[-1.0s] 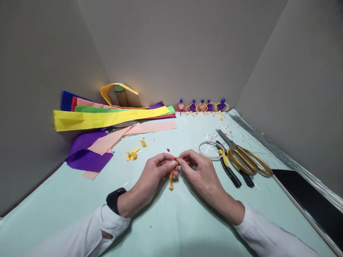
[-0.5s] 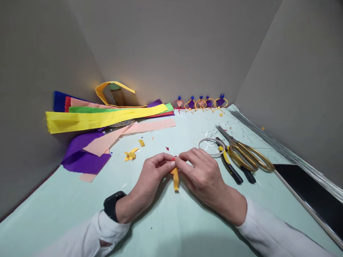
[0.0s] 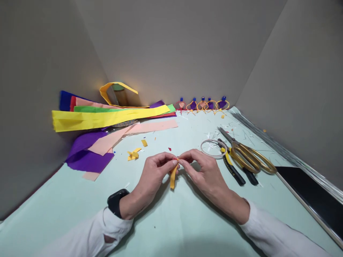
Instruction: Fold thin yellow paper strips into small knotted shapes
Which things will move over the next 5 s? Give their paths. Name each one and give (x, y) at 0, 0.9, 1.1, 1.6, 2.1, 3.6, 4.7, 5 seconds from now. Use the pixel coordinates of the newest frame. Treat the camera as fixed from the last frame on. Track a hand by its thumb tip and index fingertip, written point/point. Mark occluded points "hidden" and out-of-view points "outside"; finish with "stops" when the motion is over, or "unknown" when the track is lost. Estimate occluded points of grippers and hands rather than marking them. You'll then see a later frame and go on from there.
left hand: (180, 160)/(180, 163) (181, 164)/(182, 171) (180, 163)/(183, 169) (178, 160)/(181, 171) (180, 161)/(179, 168) (182, 163)/(182, 170) (181, 161)/(183, 167) (180, 159)/(182, 166)

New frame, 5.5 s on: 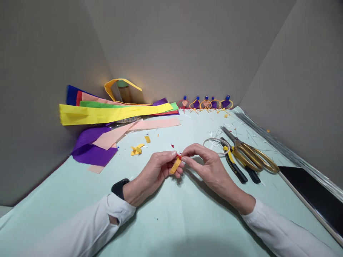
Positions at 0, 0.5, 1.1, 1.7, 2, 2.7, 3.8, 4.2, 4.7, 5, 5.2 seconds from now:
orange-yellow paper strip with red tip: (176, 165) (177, 167) (177, 169) (180, 165) (178, 164) (179, 162) (180, 157) (181, 151) stops
left hand: (179, 152)/(182, 162) (184, 160)/(185, 162) (186, 160)/(185, 161) (186, 160)/(186, 162) (183, 157)/(182, 159) (184, 157)/(183, 161) (187, 156)/(183, 156) (186, 153)/(184, 152) (184, 147)/(181, 151) stops
right hand: (184, 157)/(182, 160) (185, 158)/(182, 160) (184, 158)/(182, 160) (186, 159)/(184, 164) (186, 159)/(181, 162) (183, 156)/(181, 158) (184, 153)/(180, 154) (184, 149)/(180, 151) stops

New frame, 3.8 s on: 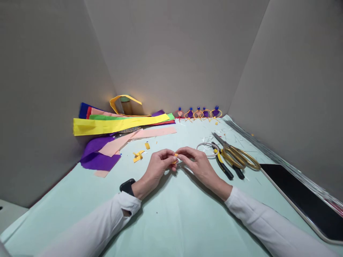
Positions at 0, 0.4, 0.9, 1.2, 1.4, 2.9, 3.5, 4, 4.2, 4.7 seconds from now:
orange-yellow paper strip with red tip: (176, 158) (176, 154) (177, 153) (176, 153) (177, 153) (176, 151) (178, 151) (176, 153) stops
left hand: (181, 157)/(178, 157) (181, 154)/(179, 155) (179, 151)/(177, 154) (178, 151)/(177, 155) (178, 150)/(177, 153) (178, 151)/(178, 153) (179, 150)/(178, 154) (179, 150)/(177, 156) (178, 152)/(177, 157) (140, 135)/(141, 136)
right hand: (179, 155)/(176, 156) (179, 152)/(176, 154) (178, 150)/(176, 151) (178, 150)/(176, 153) (178, 151)/(176, 153) (178, 150)/(176, 149) (179, 151)/(178, 152) (180, 153)/(177, 156) stops

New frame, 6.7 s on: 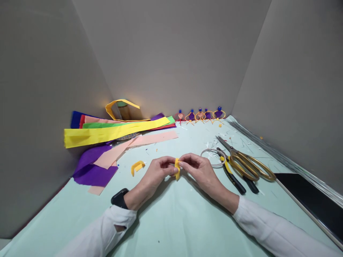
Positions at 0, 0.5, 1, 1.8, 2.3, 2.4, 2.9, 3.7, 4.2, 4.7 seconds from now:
orange-yellow paper strip with red tip: hidden hidden hidden (184, 156) (183, 158) (182, 160) (183, 157) (180, 162) (180, 160) hidden
creased thin yellow paper strip: (177, 168) (175, 168) (170, 162) (167, 160) (173, 159) (172, 159) (171, 181) (175, 186) stops
left hand: (181, 170)/(180, 166) (181, 167)/(175, 171) (175, 159)/(168, 166) (163, 159)/(165, 162) (157, 156)/(164, 149) (170, 159)/(173, 151) (176, 161)/(177, 164) (180, 167)/(182, 169) (179, 166)/(181, 169) (179, 166)/(182, 172)
right hand: (179, 162)/(178, 164) (180, 160)/(180, 161) (173, 171)/(174, 173) (186, 157)/(186, 156) (185, 159)/(185, 157) (184, 161)/(183, 160) (184, 157)/(184, 157) (181, 161)/(179, 163) (180, 160)/(180, 162) (177, 164)/(176, 165)

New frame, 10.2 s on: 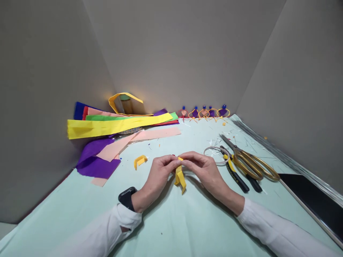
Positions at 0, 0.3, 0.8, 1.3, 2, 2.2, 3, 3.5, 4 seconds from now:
right hand: (181, 161)/(179, 160) (182, 160)/(178, 159) (184, 159)/(180, 159) (184, 159)/(181, 159) (183, 160)/(179, 160) (184, 160)/(180, 160) (185, 160)/(179, 160) (184, 160)/(179, 159) (183, 161)/(179, 152)

